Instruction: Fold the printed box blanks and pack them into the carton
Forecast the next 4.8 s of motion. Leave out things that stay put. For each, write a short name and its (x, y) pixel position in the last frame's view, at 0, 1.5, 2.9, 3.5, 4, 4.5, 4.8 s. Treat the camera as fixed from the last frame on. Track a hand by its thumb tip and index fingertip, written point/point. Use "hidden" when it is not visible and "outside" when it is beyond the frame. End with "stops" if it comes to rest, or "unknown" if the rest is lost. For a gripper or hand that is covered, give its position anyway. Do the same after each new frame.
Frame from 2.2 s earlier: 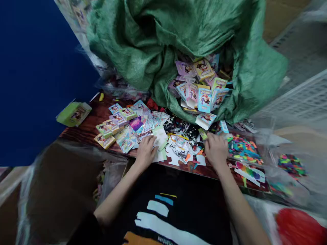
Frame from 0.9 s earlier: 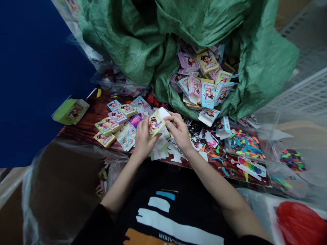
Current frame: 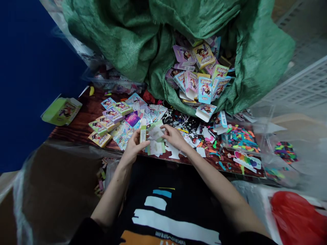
green printed box: (143, 133) (147, 134) (156, 135) (147, 130) (153, 133) stops
round black and white sticker: hidden hidden hidden (179, 128) (182, 135) (182, 136) (188, 134)
left hand: (151, 140)/(146, 131) (153, 143)/(152, 131) (162, 145)/(162, 134) (155, 138)/(153, 132) (160, 142)/(159, 134) stops
right hand: (163, 135)/(160, 130) (189, 135)/(185, 138) (180, 142)/(179, 128) (184, 131)/(183, 130) (192, 132)/(190, 126) (184, 136)/(183, 129) (192, 129)/(195, 133)

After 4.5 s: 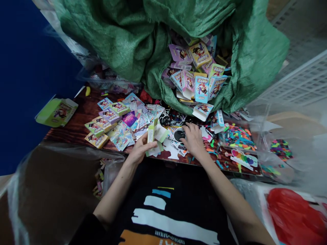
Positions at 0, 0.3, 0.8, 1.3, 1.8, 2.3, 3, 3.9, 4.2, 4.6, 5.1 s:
green printed box: (151, 133) (151, 134) (157, 137) (162, 142) (163, 142) (168, 144) (165, 140) (167, 137) (166, 139) (168, 140) (163, 138)
round black and white sticker: (179, 135) (185, 134) (173, 131) (173, 138) (192, 131) (180, 142) (174, 138) (174, 135) (173, 137) hidden hidden
left hand: (158, 143)/(157, 135) (157, 143)/(156, 135) (163, 148)/(163, 138) (167, 155)/(169, 139) (167, 154)/(162, 136) (168, 156)/(169, 139) (166, 148)/(164, 134) (163, 142)/(165, 129) (160, 145)/(164, 131) (164, 146)/(166, 132) (169, 145)/(162, 131)
right hand: (181, 136)/(180, 128) (189, 129)/(192, 133) (179, 131)/(184, 133) (172, 138)/(175, 135) (192, 128)/(194, 131) (178, 139)/(179, 138) (180, 134)/(182, 139) (174, 138)/(177, 144) (179, 134)/(176, 137) (175, 140)/(170, 139) (203, 138)/(198, 138)

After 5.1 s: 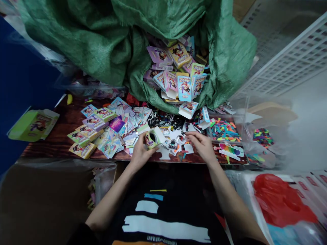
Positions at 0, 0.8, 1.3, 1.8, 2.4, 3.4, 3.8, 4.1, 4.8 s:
green printed box: (151, 140) (150, 139) (147, 142) (150, 143) (153, 143) (158, 144) (160, 145) (157, 145) (146, 143)
small pink trinket: hidden (197, 135) (195, 137) (186, 152) (189, 141) (188, 133) (168, 143) hidden hidden
left hand: (157, 146)/(149, 133) (158, 147)/(150, 133) (155, 149)/(148, 136) (159, 151)/(151, 137) (159, 151)/(153, 136) (159, 155)/(157, 138) (160, 154)/(158, 139) (157, 154)/(157, 140) (152, 152)/(144, 137)
right hand: (189, 135)/(185, 136) (198, 135)/(198, 137) (195, 136)/(197, 139) (189, 152)/(186, 153) (190, 142)/(187, 142) (187, 133)/(189, 132) (168, 138)/(167, 140) (165, 146)/(162, 140) (169, 127)/(167, 128)

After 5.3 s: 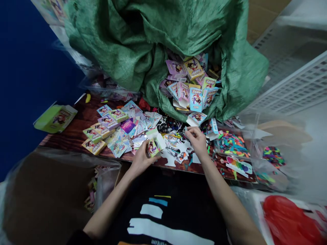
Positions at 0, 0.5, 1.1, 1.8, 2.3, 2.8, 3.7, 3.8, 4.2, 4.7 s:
green printed box: (153, 147) (155, 147) (158, 150) (159, 148) (158, 147) (171, 151) (163, 160) (164, 160) (168, 159) (169, 158)
thin yellow trinket: hidden hidden (185, 134) (163, 141) hidden hidden hidden hidden hidden hidden
left hand: (159, 155)/(151, 141) (161, 156)/(154, 140) (163, 160)/(160, 141) (163, 158)/(159, 140) (163, 154)/(157, 139) (166, 155)/(163, 136) (162, 159)/(160, 148) (162, 159)/(160, 148) (167, 158)/(165, 145) (166, 156)/(168, 141)
right hand: (185, 131)/(187, 136) (176, 125)/(173, 125) (180, 134)/(182, 136) (164, 143)/(162, 141) (165, 152)/(163, 151) (179, 142)/(174, 143) (165, 151)/(165, 152) (164, 151)/(165, 151) (173, 148)/(175, 152) (176, 151)/(171, 148)

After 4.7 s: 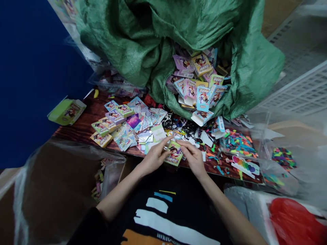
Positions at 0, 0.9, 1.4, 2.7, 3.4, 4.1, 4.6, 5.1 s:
green printed box: (174, 153) (107, 117) (110, 119) stops
light blue printed box: (220, 125) (220, 125) (222, 122) (177, 152) (146, 137) (153, 139) (153, 139) (159, 145)
pale pink and green card: hidden hidden hidden hidden (163, 125) (161, 133) (161, 133) hidden
white die-cut sticker: hidden hidden hidden hidden hidden hidden (196, 139) (179, 142)
left hand: (171, 151)/(173, 137) (109, 117)/(101, 108) unknown
right hand: (181, 147)/(176, 143) (166, 152)/(163, 152) (212, 123)/(210, 117) (182, 142)/(177, 143) (167, 125)/(167, 127) (189, 150)/(184, 141) (197, 137)/(198, 141) (181, 138)/(182, 135)

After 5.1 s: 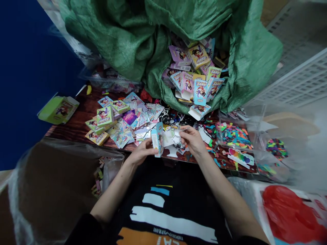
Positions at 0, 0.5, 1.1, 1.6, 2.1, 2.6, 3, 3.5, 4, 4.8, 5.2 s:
light blue printed box: (157, 140) (155, 141) (158, 143) (164, 140) (165, 139) (164, 138) (165, 139) (168, 139) (168, 140) (169, 137) (163, 135)
white die-cut sticker: (177, 137) (173, 139) (170, 136) (177, 135) (177, 136) (171, 136) (174, 139) (176, 138) hidden hidden hidden
left hand: (160, 151)/(162, 140) (156, 152)/(159, 142) (159, 155)/(162, 142) (164, 153)/(163, 135) (159, 147)/(163, 132) (157, 146)/(162, 130) (158, 147)/(164, 131) (159, 146)/(165, 131) (158, 146)/(164, 131) (160, 145)/(165, 130) (164, 143)/(159, 127)
right hand: (179, 132)/(180, 130) (180, 138)/(176, 140) (173, 137)/(170, 134) (180, 132)/(181, 131) (178, 134)/(180, 135) (170, 138)/(170, 134) (176, 136)/(176, 138) (178, 134)/(176, 136) (177, 138)/(174, 140) (181, 139)/(175, 137) (207, 137)/(205, 133)

